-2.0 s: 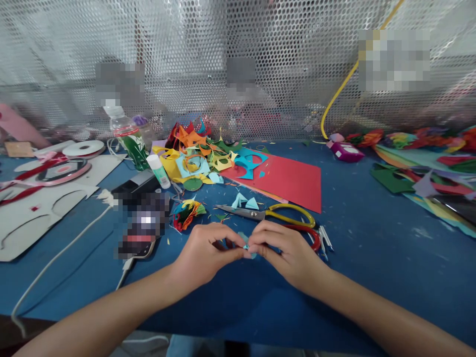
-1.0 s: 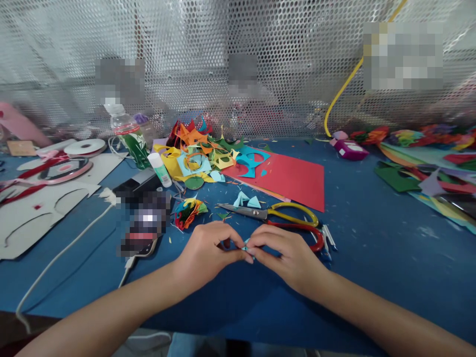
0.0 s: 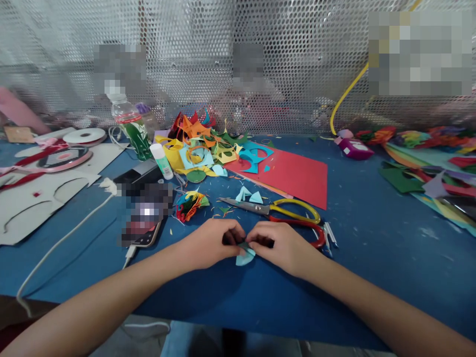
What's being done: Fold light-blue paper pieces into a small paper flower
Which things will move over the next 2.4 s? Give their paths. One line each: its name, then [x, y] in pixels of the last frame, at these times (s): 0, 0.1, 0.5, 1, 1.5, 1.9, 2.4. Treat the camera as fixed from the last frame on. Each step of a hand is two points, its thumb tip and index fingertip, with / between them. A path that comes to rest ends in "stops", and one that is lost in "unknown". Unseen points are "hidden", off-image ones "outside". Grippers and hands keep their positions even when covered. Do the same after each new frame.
left hand: [245, 251]/[245, 243] [241, 255]/[245, 246] [245, 250]/[248, 248] [244, 248]/[248, 251] [244, 252]/[247, 252] [248, 248]/[248, 249] [247, 245]/[250, 247]

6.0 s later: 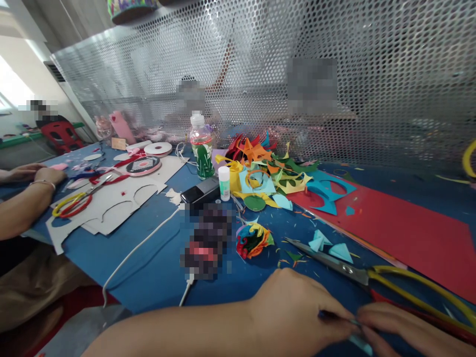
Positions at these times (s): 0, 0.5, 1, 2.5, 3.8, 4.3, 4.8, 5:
folded light-blue paper petal: [360, 339] [354, 337] [352, 317] [359, 305] [358, 302] [356, 312] [355, 320] [339, 333]
left hand: [357, 329]/[356, 323] [357, 328]/[362, 337] [335, 304]/[348, 314] [370, 323]/[361, 310] [362, 311]/[361, 313] [366, 325]/[342, 307] [363, 307]/[349, 309] [342, 318]/[336, 332]

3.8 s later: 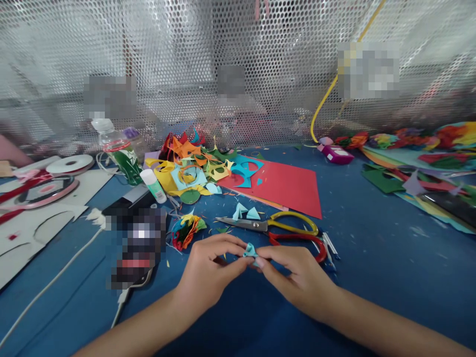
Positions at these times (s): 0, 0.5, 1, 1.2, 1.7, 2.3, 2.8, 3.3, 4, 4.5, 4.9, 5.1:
folded light-blue paper petal: [251, 253] [251, 261] [250, 267] [247, 282] [244, 277] [244, 278] [244, 276] [242, 277] [244, 288] stops
left hand: [251, 258]/[252, 260] [255, 267]/[242, 261] [250, 255]/[247, 261] [245, 269]/[246, 281] [241, 269]/[247, 269] [240, 268]/[246, 270] [240, 264]/[242, 262] [239, 265]/[245, 265] [237, 278]/[239, 278] [238, 277]/[242, 286] [238, 283]/[243, 286] [239, 284]/[245, 285]
right hand: [259, 259]/[255, 273] [256, 272]/[251, 276] [254, 256]/[257, 267] [252, 266]/[248, 271] [254, 267]/[250, 275] [255, 270]/[252, 277] [258, 268]/[254, 266] [257, 265]/[251, 270] [249, 273]/[248, 277] [249, 277]/[247, 281] [254, 279]/[248, 282] [260, 282]/[255, 283]

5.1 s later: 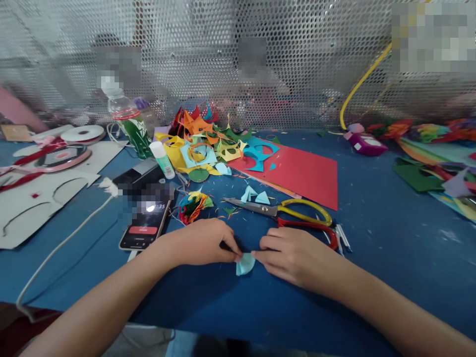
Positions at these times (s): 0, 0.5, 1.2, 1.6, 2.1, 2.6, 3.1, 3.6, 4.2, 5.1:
folded light-blue paper petal: [245, 263] [243, 263] [252, 246] [254, 250] [258, 240] [258, 244] [257, 240] [257, 243] [256, 233] [255, 239]
left hand: [240, 260]/[246, 262] [242, 250]/[243, 252] [251, 240]/[254, 244] [250, 245]/[255, 253] [256, 236]/[264, 230] [256, 237]/[260, 238] [254, 235]/[255, 236] [255, 241]/[258, 245] [251, 232]/[253, 220] [254, 243]/[254, 244]
right hand: [261, 261]/[255, 261] [256, 250]/[255, 256] [258, 237]/[255, 238] [260, 238]/[256, 246] [264, 233]/[263, 240] [263, 238]/[261, 243] [265, 235]/[261, 241] [262, 241]/[258, 247] [265, 229]/[265, 236] [262, 241]/[259, 243]

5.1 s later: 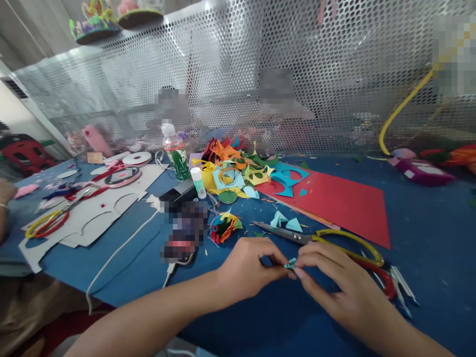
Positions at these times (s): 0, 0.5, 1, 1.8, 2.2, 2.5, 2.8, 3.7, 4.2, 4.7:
folded light-blue paper petal: [292, 265] [291, 270] [292, 265] [292, 256] [294, 257] [296, 259] [296, 260] [297, 263] [297, 259] [301, 259]
left hand: [291, 269]/[290, 270] [293, 280]/[286, 274] [291, 267]/[287, 261] [293, 265]/[278, 253] [287, 252]/[283, 250] [299, 272]/[292, 254] [297, 270]/[291, 257] [296, 278]/[294, 269] [297, 274]/[296, 269] [293, 262]/[285, 255]
right hand: [299, 268]/[297, 270] [295, 271]/[294, 278] [302, 262]/[301, 266] [310, 264]/[297, 247] [307, 262]/[301, 255] [309, 267]/[311, 269] [306, 274]/[307, 274] [304, 273]/[315, 276] [311, 269]/[309, 264] [305, 276]/[318, 280]

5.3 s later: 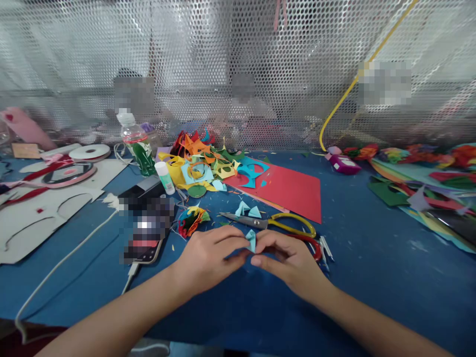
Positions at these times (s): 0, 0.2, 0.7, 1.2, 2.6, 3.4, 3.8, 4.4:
folded light-blue paper petal: [251, 240] [249, 235] [251, 244] [249, 249] [261, 211] stops
light-blue paper circle: [219, 185] [219, 185] [219, 185] [219, 185] [219, 185] [211, 188] [220, 224] [236, 261]
left hand: [246, 251]/[251, 248] [244, 244]/[248, 245] [247, 245]/[255, 244] [251, 255]/[248, 255] [219, 211]/[226, 208] [227, 230]/[236, 229] [230, 227]/[234, 221] [245, 253]/[242, 249]
right hand: [253, 260]/[257, 255] [255, 249]/[254, 237] [258, 244]/[256, 247] [254, 253]/[251, 255] [272, 209]/[267, 200] [212, 191]/[213, 185] [230, 218]/[233, 226] [243, 241]/[248, 255]

